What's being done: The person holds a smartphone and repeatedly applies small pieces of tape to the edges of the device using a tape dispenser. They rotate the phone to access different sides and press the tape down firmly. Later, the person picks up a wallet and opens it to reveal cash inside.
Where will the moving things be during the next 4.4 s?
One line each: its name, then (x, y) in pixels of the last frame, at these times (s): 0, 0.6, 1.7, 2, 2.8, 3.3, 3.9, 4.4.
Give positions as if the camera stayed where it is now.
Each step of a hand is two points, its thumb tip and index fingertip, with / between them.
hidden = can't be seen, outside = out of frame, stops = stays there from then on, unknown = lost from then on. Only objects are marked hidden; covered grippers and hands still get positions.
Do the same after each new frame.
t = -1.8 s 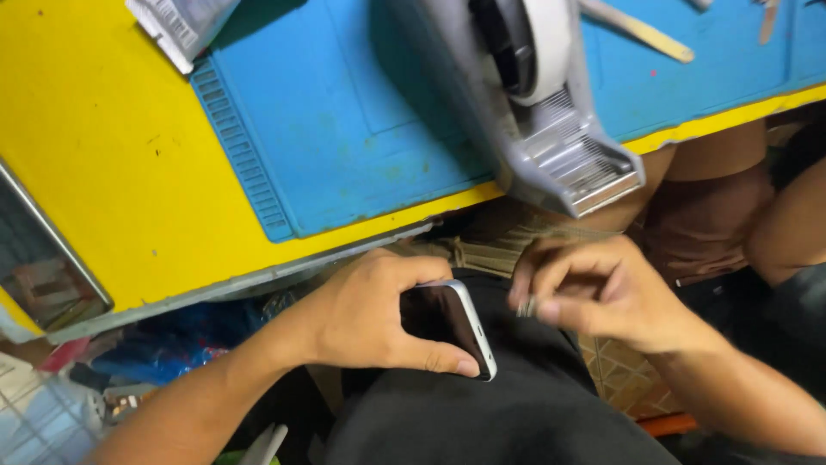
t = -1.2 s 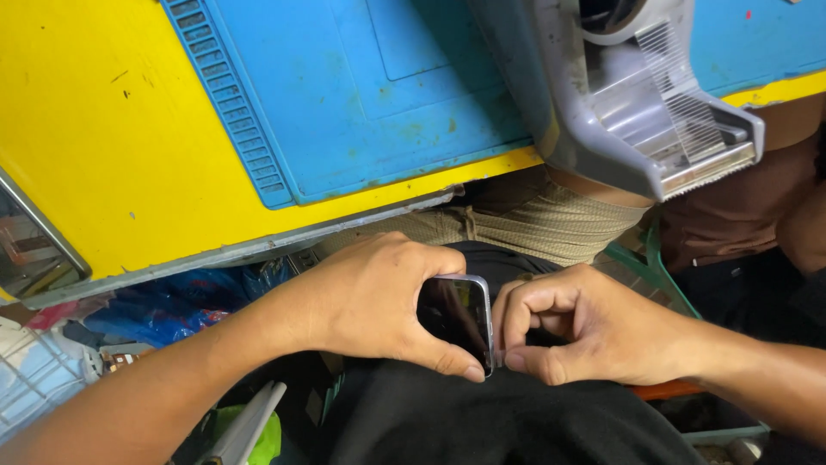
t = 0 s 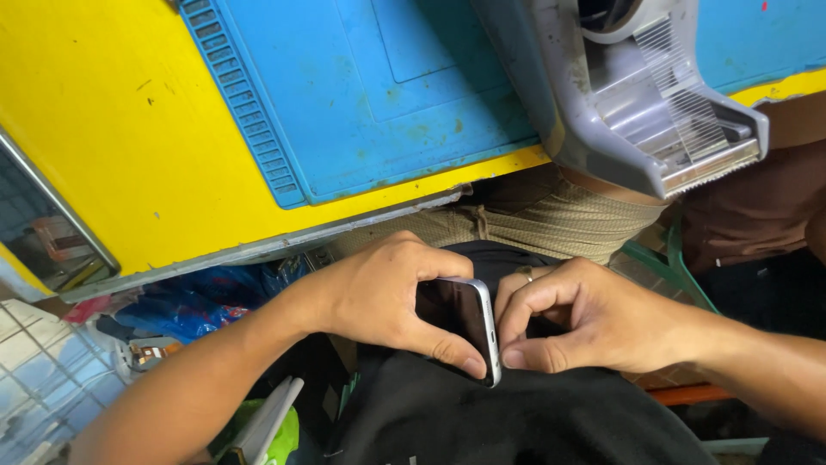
silver-edged Samsung smartphone: (462, 328) (426, 326) (416, 264) (404, 264) (346, 213) (320, 120) (340, 111) (364, 126)
left hand: (480, 374)/(430, 314) (410, 365)/(440, 322) (340, 301)/(356, 248) (372, 291)/(382, 260) (161, 228)/(227, 206) (187, 195)/(156, 50) (214, 273)/(197, 242) (343, 139)/(371, 123)
right hand: (507, 364)/(510, 366) (443, 325)/(479, 287) (466, 244)/(480, 245) (484, 247)/(407, 214) (400, 153)/(271, 196) (377, 32)/(252, 92) (408, 29)/(277, 88) (437, 35)/(291, 100)

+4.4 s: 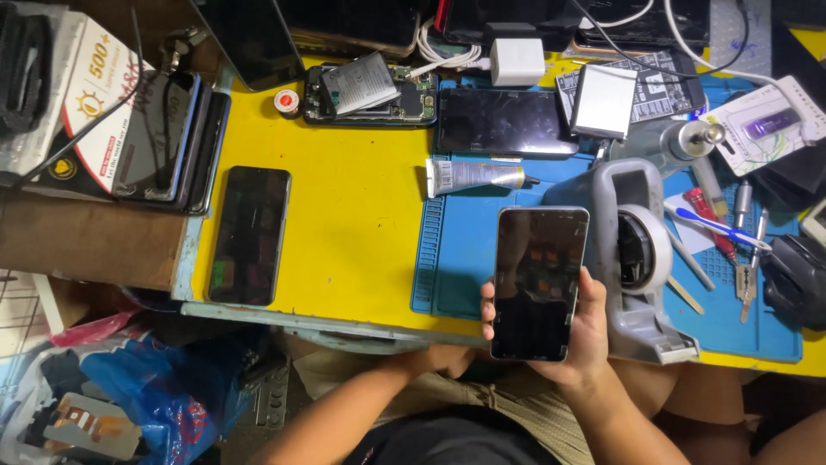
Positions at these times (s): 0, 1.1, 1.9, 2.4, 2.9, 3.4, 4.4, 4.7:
silver-edged Samsung smartphone: (538, 283) (535, 278) (526, 264) (527, 266) (530, 267) (520, 255) (517, 254) (519, 282)
left hand: (454, 289)/(485, 287) (448, 354)/(437, 336) (393, 384)/(397, 365) stops
right hand: (586, 265)/(507, 261) (589, 270)/(499, 262) (573, 257)/(483, 258) (573, 261)/(486, 260) (579, 269)/(486, 259) (565, 242)/(482, 247) (561, 306)/(509, 271) (511, 373)/(504, 351)

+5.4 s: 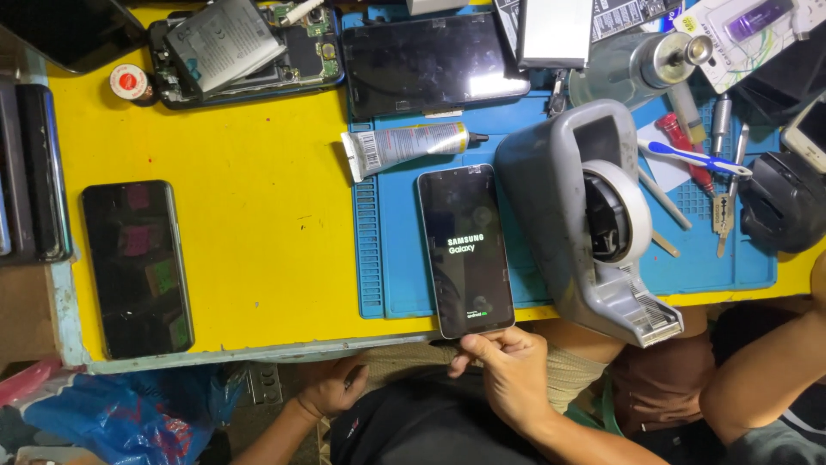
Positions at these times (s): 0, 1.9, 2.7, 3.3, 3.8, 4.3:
gray tape dispenser: (587, 220) (415, 328) outside outside stops
T-7000 glue tube: (409, 146) (409, 146) (409, 146) (409, 146) (418, 145) (431, 130)
left hand: (368, 373)/(368, 349) outside outside outside (403, 207)/(411, 187) (429, 139)/(445, 120)
right hand: (463, 337)/(462, 347) (436, 445)/(447, 406) outside outside outside (469, 149)/(479, 97)

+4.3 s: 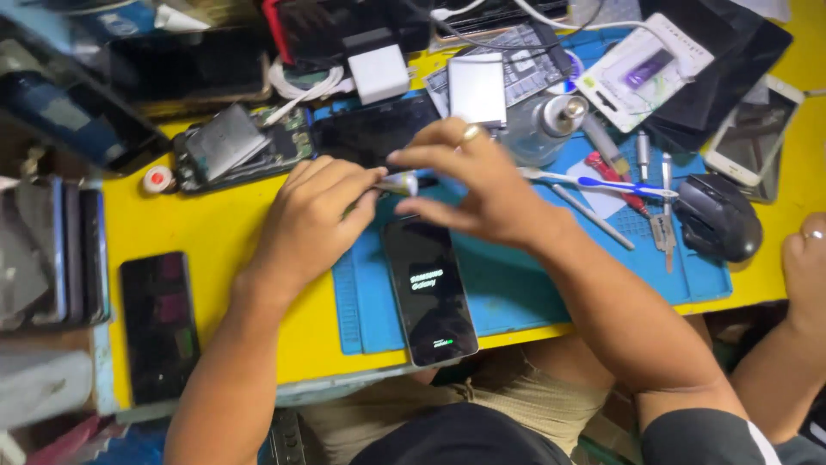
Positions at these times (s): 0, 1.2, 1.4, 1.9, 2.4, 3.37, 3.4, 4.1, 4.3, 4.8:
T-7000 glue tube: (390, 183) (422, 196) (418, 200) (412, 188) (403, 191) stops
black leather wallet: outside outside outside outside outside outside outside outside outside (389, 177)
left hand: (375, 191)/(386, 175) (404, 227)/(392, 185) (399, 224)/(388, 193) (388, 200)/(376, 177) (386, 201)/(379, 177) (311, 162)/(302, 156) (282, 157)/(272, 147) outside outside (373, 219)/(367, 90)
right hand: (400, 195)/(397, 158) (435, 209)/(424, 171) (431, 216)/(418, 176) (414, 198)/(408, 169) (421, 198)/(411, 165) (435, 164)/(435, 156) (437, 163)/(436, 154) (435, 164)/(433, 162) (430, 173)/(428, 166) (434, 199)/(434, 131)

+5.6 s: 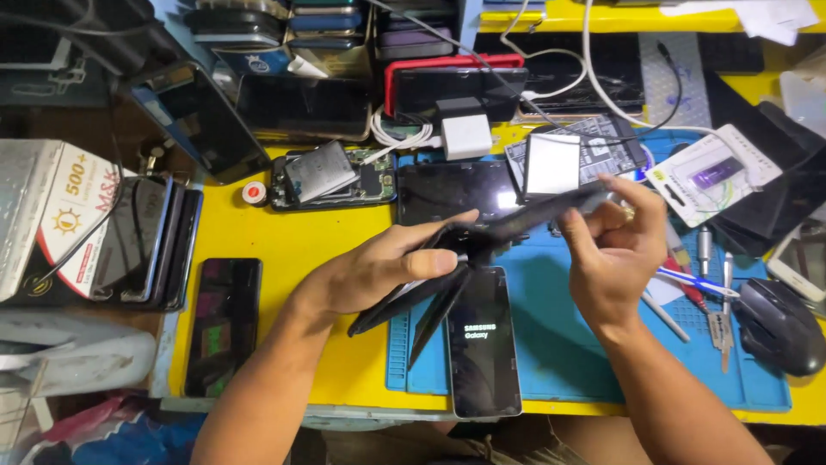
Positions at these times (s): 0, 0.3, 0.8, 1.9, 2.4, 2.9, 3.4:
black leather wallet: (478, 252) (451, 282) (440, 277) (451, 278) (454, 274) (449, 280) (410, 330)
left hand: (452, 260)/(486, 213) (420, 252)/(454, 289) (402, 260)/(430, 239) (414, 276)/(428, 236) (410, 276)/(429, 235) (440, 267)/(432, 232) (484, 286)/(387, 293)
right hand: (562, 203)/(612, 172) (547, 237)/(596, 240) (498, 315)/(497, 283) (505, 300)/(486, 300) (504, 303)/(487, 301) (496, 290)/(503, 270) (489, 310)/(480, 292)

